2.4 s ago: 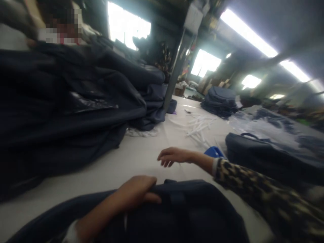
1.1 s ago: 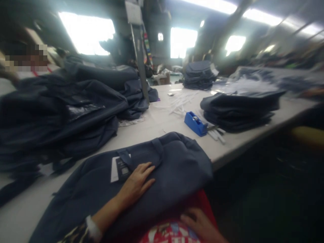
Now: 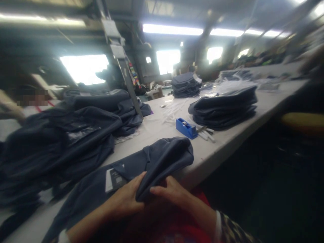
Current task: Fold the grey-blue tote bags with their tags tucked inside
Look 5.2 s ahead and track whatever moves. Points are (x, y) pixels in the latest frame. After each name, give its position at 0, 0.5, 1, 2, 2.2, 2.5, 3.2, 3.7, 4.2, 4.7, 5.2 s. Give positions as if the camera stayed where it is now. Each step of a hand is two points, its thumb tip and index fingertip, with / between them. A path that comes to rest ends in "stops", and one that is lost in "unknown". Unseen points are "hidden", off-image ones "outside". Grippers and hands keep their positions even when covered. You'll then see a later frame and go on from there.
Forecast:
grey-blue tote bag with white tag: (127, 181) (132, 179) (133, 177) (132, 180) (132, 180) (131, 180) (130, 179) (130, 181) (131, 181) (129, 189) (132, 184)
left hand: (142, 205)/(151, 173) (119, 226)/(134, 189) unknown
right hand: (152, 193)/(148, 184) (196, 170)/(193, 177) (189, 170)/(188, 175) (189, 184)/(190, 187) (191, 182)/(191, 186) (191, 171)/(188, 186) (180, 173)/(183, 183) (191, 173)/(192, 183) (187, 183)/(184, 187) (176, 225)/(166, 218) (155, 189)/(148, 189)

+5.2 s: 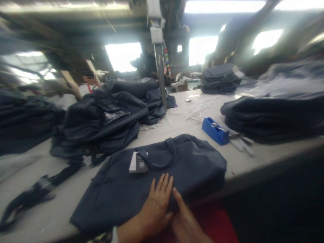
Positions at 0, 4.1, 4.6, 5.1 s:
grey-blue tote bag with white tag: (152, 177) hidden hidden (215, 97)
grey-blue tote bag with plastic pouch: (104, 116) (105, 116) (110, 118) (153, 167)
left hand: (163, 214)/(172, 181) (122, 127)/(119, 125) (127, 131)/(125, 129) (163, 210)/(163, 205)

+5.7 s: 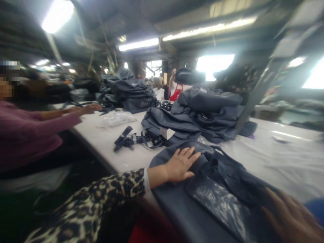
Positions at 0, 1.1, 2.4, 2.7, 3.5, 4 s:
grey-blue tote bag with plastic pouch: (218, 199) (250, 220) (228, 220) (214, 203) (207, 204) (216, 193)
left hand: (193, 176)/(199, 154) (186, 144)/(182, 146) (194, 173)/(199, 175) (204, 150)/(200, 148) (191, 156)/(189, 155) (173, 142)/(171, 143)

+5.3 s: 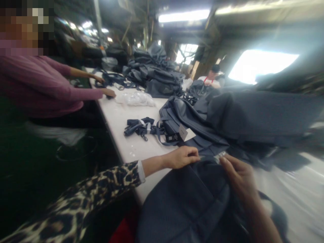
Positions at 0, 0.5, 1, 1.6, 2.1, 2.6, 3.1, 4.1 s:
grey-blue tote bag with plastic pouch: (202, 206) (199, 207) (202, 204) (209, 207) (220, 212) (238, 222) (229, 209) (222, 200)
left hand: (205, 160)/(197, 161) (209, 163)/(201, 163) (204, 156)/(203, 155) (193, 148)/(195, 154) (186, 235)/(203, 211) (205, 185)/(205, 173) (210, 196)/(216, 181) (201, 203)/(217, 201)
right hand: (220, 158)/(226, 172) (211, 167)/(217, 176) (221, 149)/(229, 167) (201, 145)/(200, 152) (206, 151)/(204, 152) outside outside outside

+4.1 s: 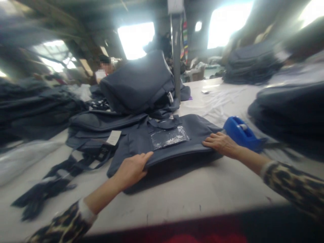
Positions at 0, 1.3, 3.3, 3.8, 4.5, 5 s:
grey-blue tote bag with plastic pouch: (167, 148) (166, 151) (175, 180) (175, 179) (173, 178) (174, 183)
left hand: (146, 169)/(153, 156) (168, 178)/(174, 163) (139, 178)/(143, 167) (143, 169)/(145, 163) (171, 192)/(167, 189) (174, 193)/(167, 191)
right hand: (210, 145)/(204, 146) (215, 157)/(204, 150) (215, 187)/(207, 167) (211, 176)/(202, 162) (182, 181)/(184, 187) (185, 177)/(180, 174)

